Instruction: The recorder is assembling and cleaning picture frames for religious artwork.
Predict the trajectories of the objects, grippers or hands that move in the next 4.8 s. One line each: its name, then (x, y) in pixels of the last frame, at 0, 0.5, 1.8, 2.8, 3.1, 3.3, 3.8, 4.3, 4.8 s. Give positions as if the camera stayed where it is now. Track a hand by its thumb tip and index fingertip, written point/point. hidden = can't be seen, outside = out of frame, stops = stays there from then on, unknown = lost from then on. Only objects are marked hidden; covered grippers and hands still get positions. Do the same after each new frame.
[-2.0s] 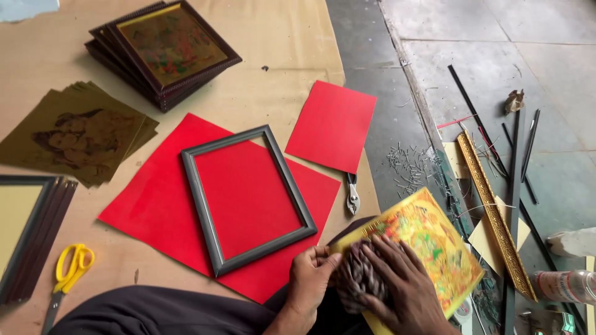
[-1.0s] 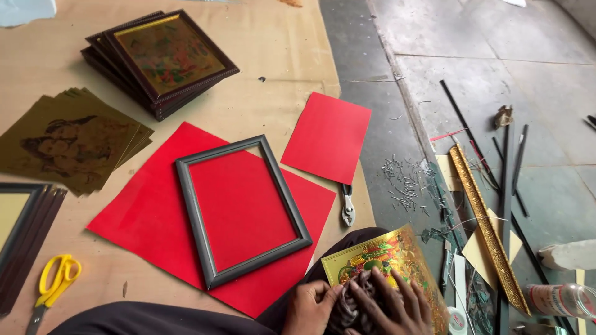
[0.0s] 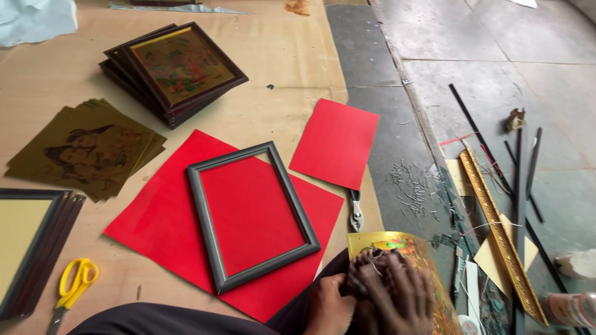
gold foil religious picture: (400, 284) (363, 292) (386, 285) (275, 254) (230, 242) (201, 172) (249, 225) (251, 222) (245, 218)
dark wiping cloth: (367, 273) (387, 241) (388, 288) (393, 243) (429, 278) hidden hidden hidden hidden
dark grey picture frame: (253, 217) (253, 217) (253, 217) (253, 217) (253, 217) (253, 217) (266, 226) (253, 224) (246, 219)
left hand: (356, 290)/(358, 283) (305, 303)/(304, 304) (338, 315)/(335, 315) unknown
right hand: (371, 290)/(380, 260) (382, 264)/(384, 235) (418, 310)/(421, 291) (395, 271)/(396, 235) (437, 287)/(441, 266) (432, 273)/(437, 256) (307, 241)/(308, 228) (308, 244)/(309, 229) (301, 243)/(304, 230)

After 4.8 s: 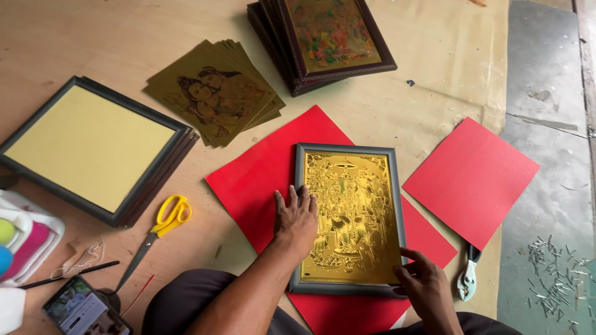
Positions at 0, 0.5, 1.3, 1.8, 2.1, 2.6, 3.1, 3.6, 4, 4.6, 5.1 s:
red and white backing card: (471, 181) (471, 181) (471, 181) (471, 181) (471, 181) (471, 181) (475, 178) (534, 145) (523, 151) (352, 218) (347, 217)
left hand: (301, 238)/(313, 191) (303, 259)/(311, 192) (301, 232)/(312, 191) (300, 243)/(310, 190) (300, 257)/(310, 189) (299, 225)/(301, 182) (294, 228)/(291, 184) (291, 218)/(289, 183) (291, 209)/(288, 185) (297, 211)/(288, 191) (294, 216)/(290, 183)
right hand: (395, 265)/(399, 250) (394, 267)/(401, 248) (423, 248)/(419, 245) (417, 248)/(415, 246) (417, 246)/(414, 244) (457, 234)/(456, 225) (463, 221)/(515, 227) (557, 219)/(568, 203) (551, 207)/(563, 193) (396, 256)/(400, 245) (382, 263)/(402, 231)

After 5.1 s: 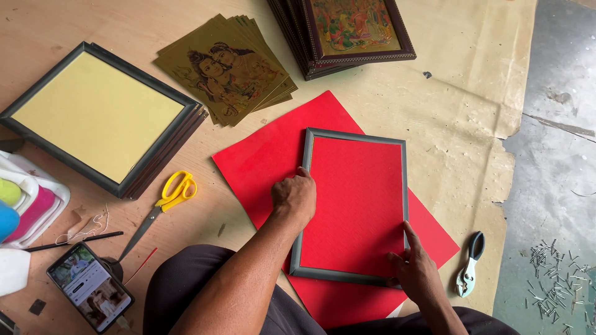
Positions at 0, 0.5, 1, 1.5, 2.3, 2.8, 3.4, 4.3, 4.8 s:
red and white backing card: (354, 206) (348, 205) (351, 206) (351, 208) (356, 205) (467, 113) (363, 210) (353, 208) (350, 208)
left hand: (300, 201)/(298, 167) (308, 224)/(308, 172) (309, 227)/(306, 172) (309, 228)/(307, 172) (304, 212)/(309, 168) (299, 163)/(286, 132) (316, 221)/(318, 170) (303, 233)/(310, 173) (308, 240)/(308, 174)
right hand: (387, 254)/(408, 223) (383, 253)/(405, 219) (380, 254)/(394, 225) (377, 201)/(395, 171) (401, 159)/(401, 157) (519, 168)/(519, 152) (415, 273)/(406, 248) (393, 257)/(406, 220) (387, 255)/(400, 219)

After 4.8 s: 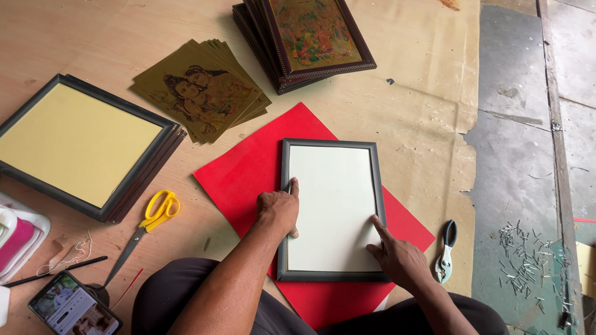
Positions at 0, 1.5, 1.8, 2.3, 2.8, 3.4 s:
dark grey picture frame: (332, 209) (331, 216) (333, 216) (317, 212) stops
red and white backing card: (332, 208) (331, 216) (332, 216) (319, 212) stops
left hand: (295, 241)/(290, 180) (290, 243)/(288, 180) (307, 221)/(293, 187) (315, 205)/(306, 175) (314, 201)/(303, 173) (319, 210)/(306, 179)
right hand: (370, 249)/(379, 215) (386, 259)/(377, 228) (434, 219)/(443, 207) (503, 255)/(558, 269) (505, 204)/(563, 215) (497, 208)/(529, 194)

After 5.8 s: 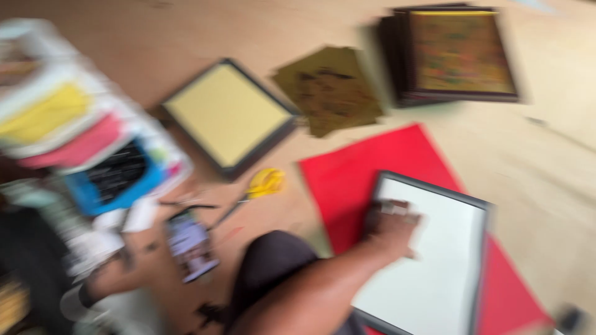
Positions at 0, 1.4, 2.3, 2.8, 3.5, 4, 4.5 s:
dark grey picture frame: (424, 261) (413, 256) (429, 259) (429, 254) (409, 259) (419, 255) (415, 255)
red and white backing card: (426, 261) (415, 259) (431, 261) (431, 255) (412, 262) (423, 256) (420, 257)
black-handled pliers: (568, 325) (568, 325) hidden hidden (594, 305) (520, 166) (499, 167)
left hand: (414, 262)/(418, 215) (455, 212)/(457, 185) (471, 213)/(463, 200) (472, 211)/(466, 196) (458, 208)/(453, 195) (468, 202)/(461, 191) (466, 202)/(459, 192)
right hand: (573, 284)/(573, 280) (456, 242)/(457, 246) (479, 234)/(477, 240) unknown

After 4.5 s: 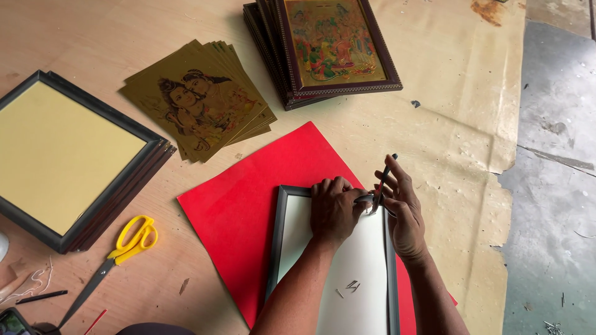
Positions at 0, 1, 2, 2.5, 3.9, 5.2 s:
dark grey picture frame: (331, 270) (336, 273) (349, 282) (348, 275) (343, 271) (349, 269)
red and white backing card: (335, 272) (339, 275) (349, 282) (348, 275) (341, 272) (349, 269)
black-handled pliers: (384, 186) (385, 184) (398, 190) (398, 185) (349, 179) (312, 174)
left hand: (370, 204)/(363, 194) (370, 204)/(366, 192) (330, 246)/(326, 248) (317, 204)/(312, 208) (320, 207)/(311, 186) (310, 190)/(308, 186)
right hand: (386, 203)/(389, 158) (385, 196)/(391, 155) (395, 194)/(399, 163) (398, 198)/(402, 162) (354, 201)/(369, 148) (310, 203)/(319, 148)

